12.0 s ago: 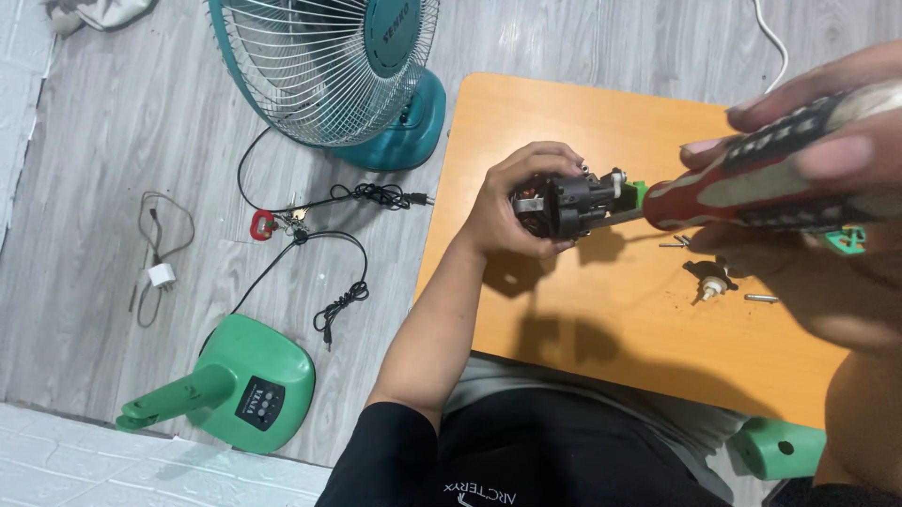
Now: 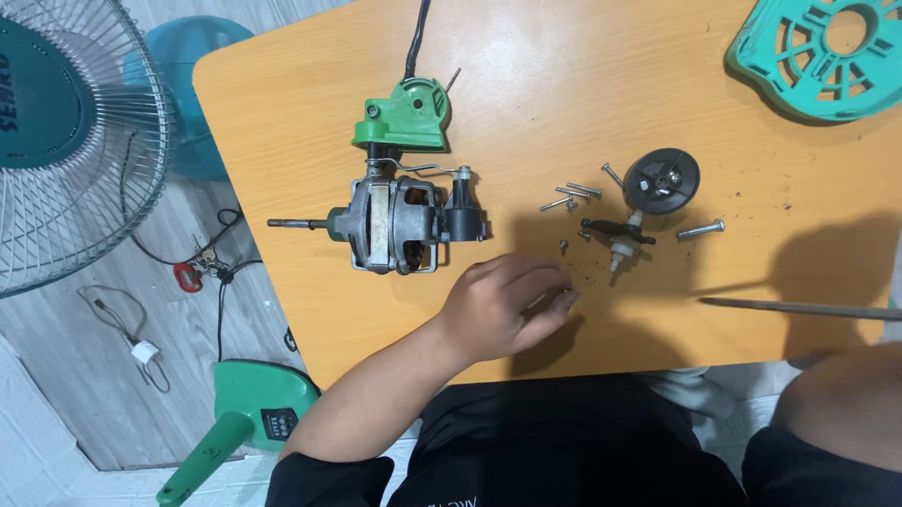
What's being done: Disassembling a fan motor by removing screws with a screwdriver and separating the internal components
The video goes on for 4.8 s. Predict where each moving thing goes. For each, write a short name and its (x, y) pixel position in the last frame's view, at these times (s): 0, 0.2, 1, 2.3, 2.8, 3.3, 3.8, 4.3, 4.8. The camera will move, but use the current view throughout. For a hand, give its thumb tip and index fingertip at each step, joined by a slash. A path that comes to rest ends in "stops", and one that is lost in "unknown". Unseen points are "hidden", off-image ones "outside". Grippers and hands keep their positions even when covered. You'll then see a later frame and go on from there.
stars-and-stripes screwdriver: hidden (801, 347) (725, 327) (779, 361) (766, 313) (755, 272) (718, 278) (713, 286) (702, 316)
black gear cover with white shaft: (623, 235) (623, 235) (662, 304) (628, 300) stops
small silver screw: (568, 290) (564, 289) (544, 282) hidden hidden (504, 304) (495, 302) (490, 303) (481, 303)
left hand: (574, 292)/(568, 283) (566, 294)/(560, 296) (546, 287)/(542, 283) (567, 267)/(569, 259) (560, 318)/(568, 314) (499, 305)/(498, 299) (490, 307)/(487, 299) (481, 307)/(482, 298) (474, 304)/(471, 299)

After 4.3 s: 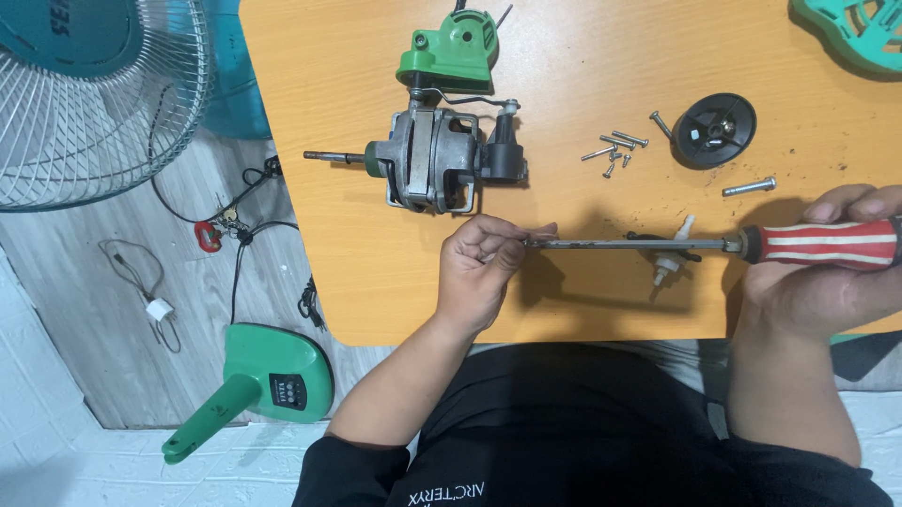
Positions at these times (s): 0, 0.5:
stars-and-stripes screwdriver: (761, 245) (750, 271)
right hand: outside/(873, 225) outside/(852, 251)

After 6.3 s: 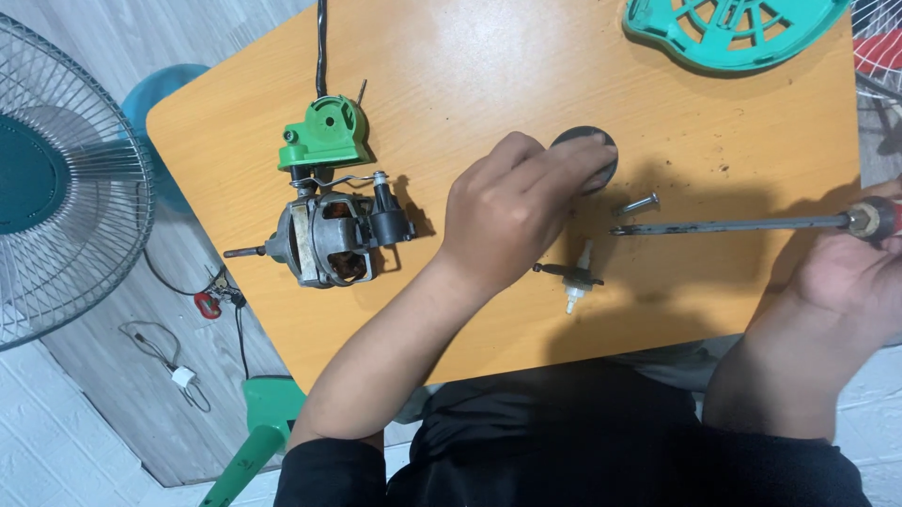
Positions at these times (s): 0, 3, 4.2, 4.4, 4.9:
stars-and-stripes screwdriver: (871, 220) (811, 207) (712, 257) (713, 253) (697, 256)
small silver screw: hidden (497, 304) (471, 300) (470, 302) (471, 292)
left hand: (575, 158)/(603, 156) (493, 314)/(489, 300) (468, 306)/(463, 299) (471, 309)/(461, 304) (470, 300)/(461, 294)
right hand: (892, 228)/outside (834, 226)/(854, 177) (832, 230)/(803, 222) (832, 225)/(802, 222) (852, 255)/(790, 230)

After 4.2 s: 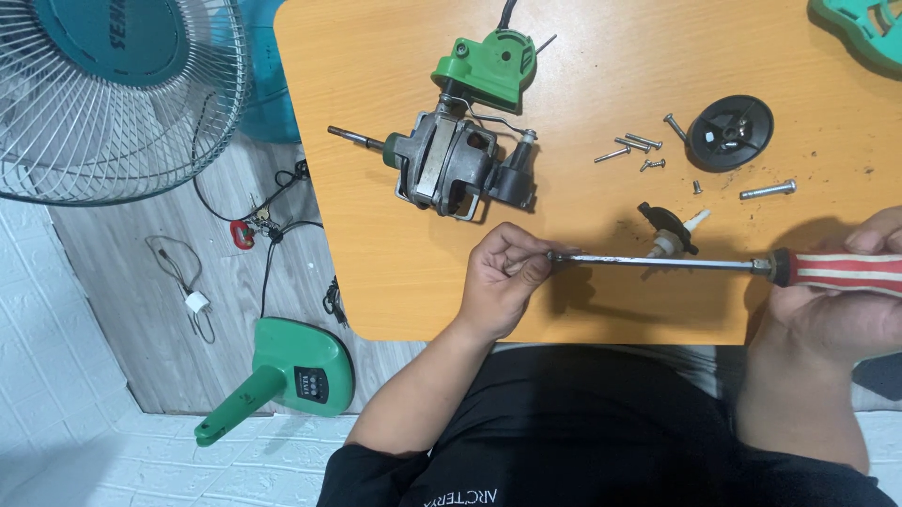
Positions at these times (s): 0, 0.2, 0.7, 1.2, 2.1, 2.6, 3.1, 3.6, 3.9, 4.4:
stars-and-stripes screwdriver: (789, 268) (791, 264) (785, 258) (758, 277) (750, 290) (761, 281) (737, 240) (722, 232) stops
small silver screw: (550, 256) (550, 257) (550, 248) (527, 249) (537, 265) (541, 245) (523, 191) hidden hidden hidden
left hand: (546, 260)/(540, 254) (549, 264)/(539, 258) (548, 256)/(539, 249) (523, 257)/(517, 250) (538, 278)/(536, 259) (547, 288)/(506, 251) (515, 196)/(461, 146) (545, 208)/(459, 147) (536, 192)/(473, 147) (536, 190)/(481, 146)
right hand: outside/(897, 246) outside/(895, 246) outside/(893, 245) outside/(871, 258) (876, 326)/(882, 287) (891, 317)/(890, 281) (862, 272)/(874, 239) (851, 265)/(864, 230) (846, 270)/(859, 231) (837, 284)/(863, 241)

